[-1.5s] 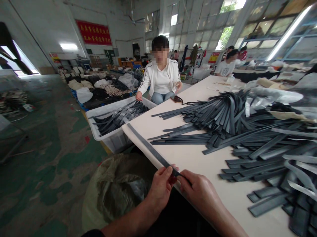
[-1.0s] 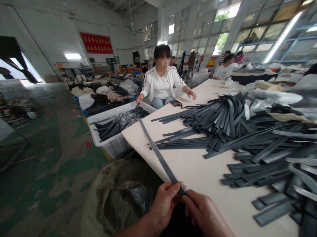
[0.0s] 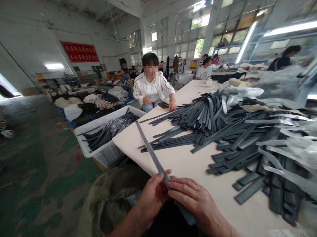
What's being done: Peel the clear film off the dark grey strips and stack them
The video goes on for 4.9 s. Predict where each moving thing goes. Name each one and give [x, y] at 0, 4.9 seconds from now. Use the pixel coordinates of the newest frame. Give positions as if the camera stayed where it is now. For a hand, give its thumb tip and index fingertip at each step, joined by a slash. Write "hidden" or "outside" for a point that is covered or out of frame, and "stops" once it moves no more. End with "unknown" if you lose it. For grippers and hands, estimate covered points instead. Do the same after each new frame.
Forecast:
left hand: [164, 173]/[170, 171] [226, 171]/[216, 167]
right hand: [179, 205]/[168, 195] [249, 124]/[230, 126]

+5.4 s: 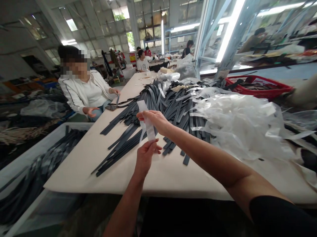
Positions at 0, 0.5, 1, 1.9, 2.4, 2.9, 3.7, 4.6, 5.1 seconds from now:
clear film sleeve: [149, 126] [148, 134] [144, 139] [145, 146] [107, 163] [67, 182] [85, 187] [91, 168] [110, 178]
dark grey strip: hidden hidden hidden hidden hidden [186, 148] [148, 167] [143, 170] [152, 187]
left hand: [157, 143]/[158, 141] [155, 153]/[158, 153] [156, 159]/[157, 161] [159, 169]/[160, 169] unknown
right hand: [142, 112]/[138, 116] [138, 112]/[135, 118] [134, 116]/[131, 123] [130, 122]/[128, 131] [186, 126]/[181, 125] [191, 149]/[187, 151] [135, 168]/[134, 169] [140, 173]/[144, 178] [152, 187]/[160, 193]

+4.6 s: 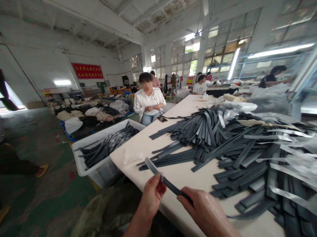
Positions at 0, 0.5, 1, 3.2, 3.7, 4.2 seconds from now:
clear film sleeve: [144, 162] [156, 181] [151, 175] [163, 198] [169, 221] [163, 212]
dark grey strip: [186, 196] [196, 225] [191, 223] outside outside outside
left hand: [158, 175]/[159, 176] [166, 195]/[169, 194] [161, 191]/[165, 189] outside [158, 197]/[166, 195] [166, 191]/[172, 189]
right hand: [183, 197]/[184, 206] [196, 225]/outside [196, 231]/outside outside outside unknown

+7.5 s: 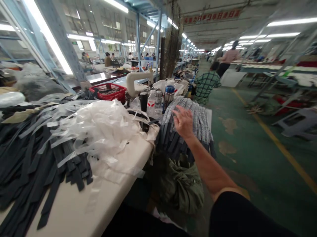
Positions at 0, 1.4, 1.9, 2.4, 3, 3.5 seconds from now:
clear film sleeve: hidden hidden hidden [110, 173] outside outside
right hand: [176, 117]/[172, 112] [156, 138]/[152, 135] [137, 144]/[133, 140] [108, 168]/[113, 169] outside outside

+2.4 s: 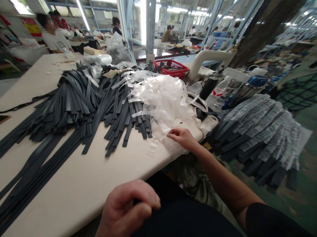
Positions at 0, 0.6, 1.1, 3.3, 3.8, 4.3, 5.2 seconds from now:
clear film sleeve: [167, 139] [124, 155] [111, 159] hidden outside outside outside
dark grey strip: hidden hidden hidden hidden [77, 187] [82, 193] [86, 192]
right hand: [167, 134]/[169, 137] [105, 138]/[109, 140] [94, 140]/[99, 142] [108, 104]/[112, 105] [58, 217]/[62, 220] [46, 230]/[51, 231] [30, 230]/outside

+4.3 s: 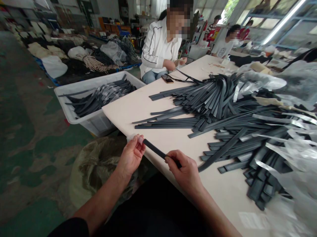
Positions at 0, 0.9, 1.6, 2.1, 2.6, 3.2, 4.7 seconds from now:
clear film sleeve: [134, 138] [152, 147] [147, 144] [145, 144] [129, 143] [128, 139] [131, 139]
dark grey strip: [196, 170] [199, 173] [208, 178] [204, 177] [203, 191] [201, 188] [196, 189]
left hand: [136, 137]/[137, 136] [159, 148]/[160, 147] [150, 142]/[150, 144] [152, 145]/[152, 146] [131, 143]/[132, 144] [131, 136]/[132, 138] [131, 138]/[133, 138]
right hand: [168, 158]/[167, 160] [166, 149]/[164, 152] [175, 162]/[171, 157] [169, 160]/[164, 156] [180, 180]/[183, 190] [172, 175]/[171, 183] [168, 174]/[168, 184]

